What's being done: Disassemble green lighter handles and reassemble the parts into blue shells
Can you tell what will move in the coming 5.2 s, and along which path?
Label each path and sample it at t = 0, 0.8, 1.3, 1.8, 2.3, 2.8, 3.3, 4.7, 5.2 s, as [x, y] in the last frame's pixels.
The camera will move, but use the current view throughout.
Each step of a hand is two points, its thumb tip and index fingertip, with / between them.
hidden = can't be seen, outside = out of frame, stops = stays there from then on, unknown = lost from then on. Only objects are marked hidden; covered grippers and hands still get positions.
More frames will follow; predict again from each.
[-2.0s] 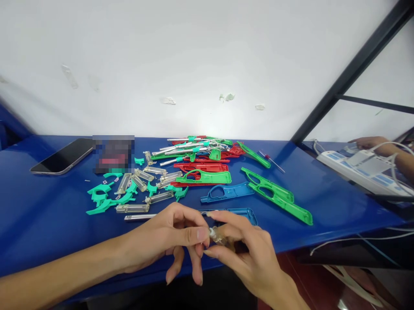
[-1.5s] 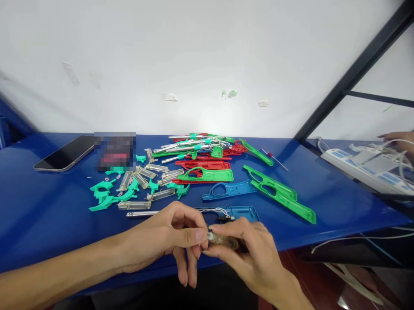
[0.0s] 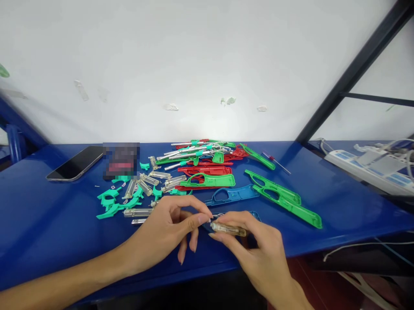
clear lighter fuel tank: [228, 229] [219, 231] [213, 235] [224, 233] [237, 224] [262, 211] [256, 216] [251, 216] [249, 214]
left hand: [215, 214]/[211, 221] [213, 222]/[180, 227] [215, 234]/[182, 240] [212, 224]/[176, 236] [216, 223]/[186, 230] [204, 210]/[197, 222] [219, 201]/[224, 207] [206, 209]/[209, 220] [204, 207]/[212, 217]
right hand: [213, 229]/[217, 224] [214, 232]/[213, 234] [219, 233]/[210, 236] [216, 238]/[215, 235] [231, 223]/[230, 221] [256, 211]/[254, 208] [247, 216]/[245, 213] [246, 217]/[243, 214] [246, 216]/[242, 212]

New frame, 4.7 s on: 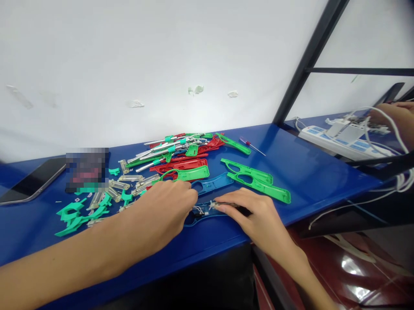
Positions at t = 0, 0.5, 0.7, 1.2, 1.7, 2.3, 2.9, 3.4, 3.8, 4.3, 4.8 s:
clear lighter fuel tank: [222, 205] [219, 203] [218, 203] [217, 203] [217, 203] [217, 203] [220, 204] [220, 204] [220, 203] [209, 200] [208, 201]
left hand: [178, 206]/[183, 216] [176, 204]/[187, 212] [178, 208]/[189, 208] [184, 205]/[190, 207] [181, 209]/[188, 210] [184, 202]/[190, 208] [189, 200]/[189, 211] [188, 190]/[189, 196] [189, 197]/[193, 199] [190, 201]/[197, 200] [193, 202]/[195, 202]
right hand: [217, 207]/[213, 204] [217, 205]/[213, 203] [217, 204]/[213, 203] [217, 204]/[212, 203] [217, 204]/[212, 202] [217, 205]/[213, 202] [218, 205]/[215, 203] [218, 205]/[214, 204] [217, 204]/[213, 204] [212, 198]/[206, 199] [211, 201]/[207, 202]

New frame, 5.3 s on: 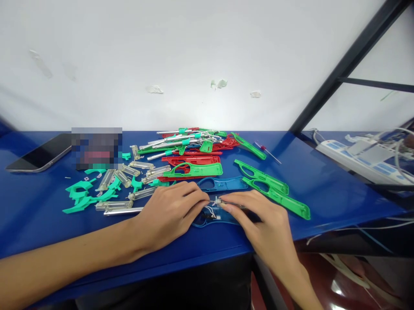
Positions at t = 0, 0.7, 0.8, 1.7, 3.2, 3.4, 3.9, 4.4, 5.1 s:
metal lighter tube with wires: [127, 211] [127, 211] [128, 211] [129, 210] [163, 209] [163, 210] [162, 209] [168, 212] [171, 212]
left hand: [206, 200]/[207, 201] [207, 203]/[209, 203] [207, 203]/[209, 203] [207, 205]/[208, 205] [167, 204]/[179, 200] [170, 208]/[178, 206] [173, 209]/[185, 204] [171, 213]/[186, 213] [173, 211]/[185, 219]

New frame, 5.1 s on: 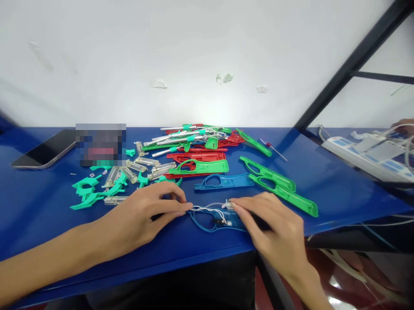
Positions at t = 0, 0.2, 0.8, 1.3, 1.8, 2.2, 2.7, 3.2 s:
metal lighter tube with wires: [181, 208] [182, 208] [179, 212] [179, 211] [152, 212] stops
small teal plastic piece: [142, 179] [142, 179] [142, 179] [142, 179] [140, 178] [139, 178] [162, 170] [176, 196]
left hand: [182, 207]/[194, 215] [182, 207]/[194, 216] [183, 211]/[193, 220] [178, 212]/[190, 219] [173, 191]/[185, 187] [164, 180]/[166, 178] [161, 168]/[160, 169] [179, 199]/[188, 189]
right hand: [238, 206]/[232, 206] [237, 208]/[232, 208] [238, 207]/[230, 207] [237, 202]/[227, 198] [226, 221]/[229, 219] [228, 217]/[228, 221] [227, 220]/[228, 221] [228, 215]/[227, 220]

